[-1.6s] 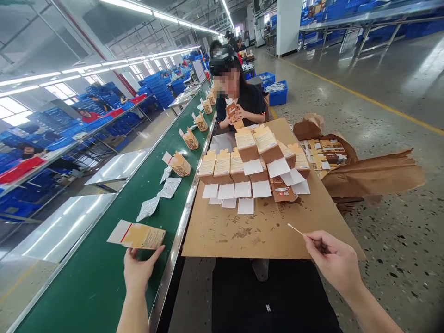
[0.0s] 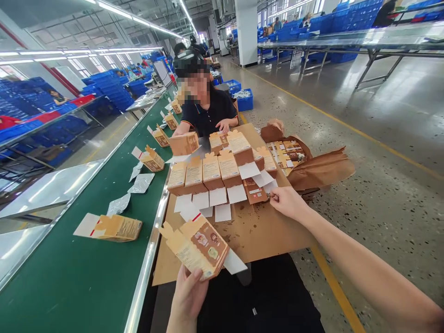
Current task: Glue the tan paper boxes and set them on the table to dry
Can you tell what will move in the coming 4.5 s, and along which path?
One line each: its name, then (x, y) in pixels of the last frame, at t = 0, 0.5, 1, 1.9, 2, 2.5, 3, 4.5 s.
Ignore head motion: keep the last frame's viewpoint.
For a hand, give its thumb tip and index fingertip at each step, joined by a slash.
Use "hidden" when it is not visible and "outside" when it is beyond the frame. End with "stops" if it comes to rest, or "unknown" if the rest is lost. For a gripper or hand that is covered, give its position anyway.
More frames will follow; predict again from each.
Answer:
tan paper box: (200, 248) (204, 236) (212, 246) (105, 266) (106, 265) (87, 250) stops
tan paper box: (184, 143) (184, 143) (184, 143) (184, 143) (184, 143) (179, 165) (164, 175) (175, 248)
cotton glue swab: (268, 195) (248, 251) (251, 249) (265, 231) (264, 231) (279, 227) (286, 227) (276, 199)
left hand: (196, 263)/(199, 246) (216, 245)/(201, 235) (224, 254)/(202, 244) (139, 260)/(88, 276) (139, 261)/(85, 278) (167, 163)/(162, 166) (161, 180)/(143, 167) (181, 263)/(173, 241)
right hand: (270, 199)/(277, 202) (257, 255)/(258, 268) (257, 252)/(259, 265) (271, 236)/(274, 246) (272, 236)/(274, 245) (283, 233)/(286, 241) (291, 233)/(292, 238) (281, 205)/(285, 210)

